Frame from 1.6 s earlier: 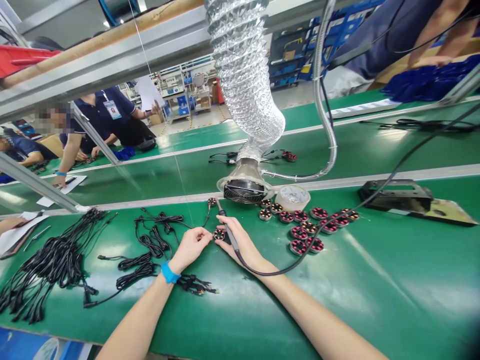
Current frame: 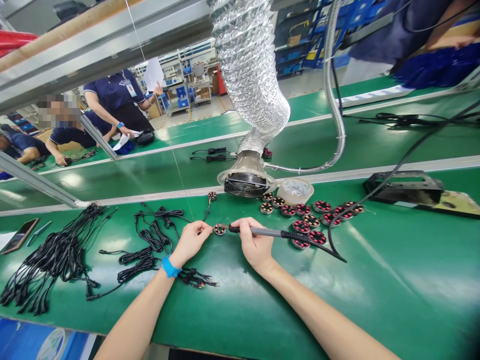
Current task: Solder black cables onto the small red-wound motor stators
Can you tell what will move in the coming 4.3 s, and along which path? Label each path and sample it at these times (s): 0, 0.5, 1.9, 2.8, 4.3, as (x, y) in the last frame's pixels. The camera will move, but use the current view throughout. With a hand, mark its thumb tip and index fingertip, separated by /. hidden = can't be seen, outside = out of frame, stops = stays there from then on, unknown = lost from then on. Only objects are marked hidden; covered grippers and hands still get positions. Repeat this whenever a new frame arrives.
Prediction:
soldering iron: (261, 231) (260, 231) (228, 230) (230, 232) (229, 227)
right hand: (242, 221)/(231, 228) (242, 221)/(231, 227) (221, 234)/(215, 213) stops

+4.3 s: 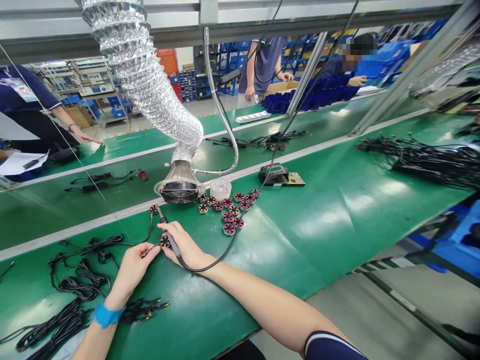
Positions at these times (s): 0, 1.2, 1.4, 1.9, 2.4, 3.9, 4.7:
soldering iron: (170, 238) (171, 240) (171, 241) (171, 240) (170, 241) (167, 239) (164, 246)
red-wound motor stator: (165, 241) (162, 242) (162, 242) (163, 241) (163, 242) (162, 242) (155, 244)
right hand: (165, 249)/(156, 227) (164, 248)/(155, 228) (164, 247)/(156, 228) (164, 247)/(156, 228) (164, 248)/(156, 228) (164, 247)/(153, 230) (167, 251)/(150, 237)

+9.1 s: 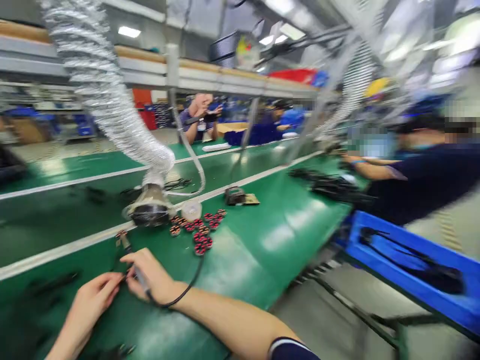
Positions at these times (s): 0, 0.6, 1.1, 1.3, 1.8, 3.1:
red-wound motor stator: hidden (104, 280) (99, 284) (93, 291) (98, 278) (110, 234)
thin solder wire: hidden (75, 250) (79, 249) (78, 251) (77, 245) (94, 212)
left hand: (123, 276)/(121, 284) (119, 276)/(117, 290) (121, 280)/(121, 289) (124, 281)/(122, 292) (122, 263)/(122, 274) (124, 236)/(121, 228)
right hand: (132, 283)/(122, 262) (131, 276)/(121, 260) (130, 276)/(120, 260) (130, 276)/(116, 267) (135, 267)/(125, 256) (137, 269)/(126, 258)

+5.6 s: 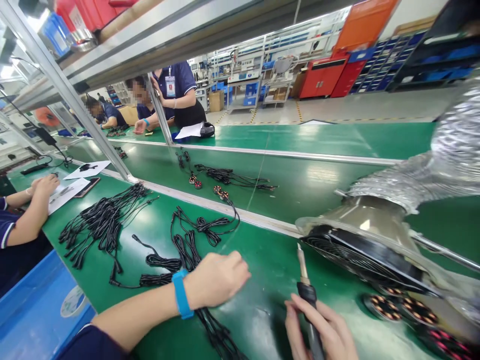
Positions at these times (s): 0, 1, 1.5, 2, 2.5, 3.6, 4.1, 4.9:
soldering iron: hidden (310, 321) (307, 312) (303, 311) (324, 332) (376, 356) (365, 341) outside
bundled black cables: (234, 179) (234, 179) (229, 176) (216, 161) (232, 151) (220, 247) stops
thin solder wire: (251, 200) hidden hidden hidden hidden (212, 191) (212, 191) hidden
left hand: (242, 274)/(236, 271) (200, 142)/(202, 138) (234, 182)/(232, 175) (228, 164)/(227, 162) (226, 124)/(226, 128) (161, 191)/(156, 186) (185, 201)/(189, 193) (189, 229)/(200, 229)

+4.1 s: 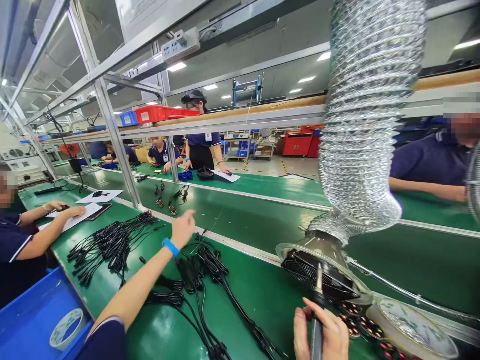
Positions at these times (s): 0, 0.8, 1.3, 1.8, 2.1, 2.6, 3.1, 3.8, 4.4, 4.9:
soldering iron: (317, 322) (312, 342) (305, 336) (302, 338) (299, 338) (304, 339) outside outside hidden hidden
thin solder wire: (217, 217) hidden hidden hidden hidden (212, 214) (251, 250) (222, 230) (214, 227) (199, 222)
left hand: (196, 225)/(199, 220) (197, 248)/(205, 251) (191, 255)/(196, 254) (191, 258)/(195, 257) (191, 255)/(193, 257) (197, 247)/(193, 249) (231, 293)/(235, 293) (246, 291)/(240, 291) (220, 273)/(216, 276) (205, 261)/(203, 266)
right hand: (299, 309)/(305, 299) (299, 317)/(296, 308) (294, 316)/(290, 308) (290, 319)/(285, 309) (288, 318)/(283, 310) (294, 316)/(283, 308) outside outside unknown

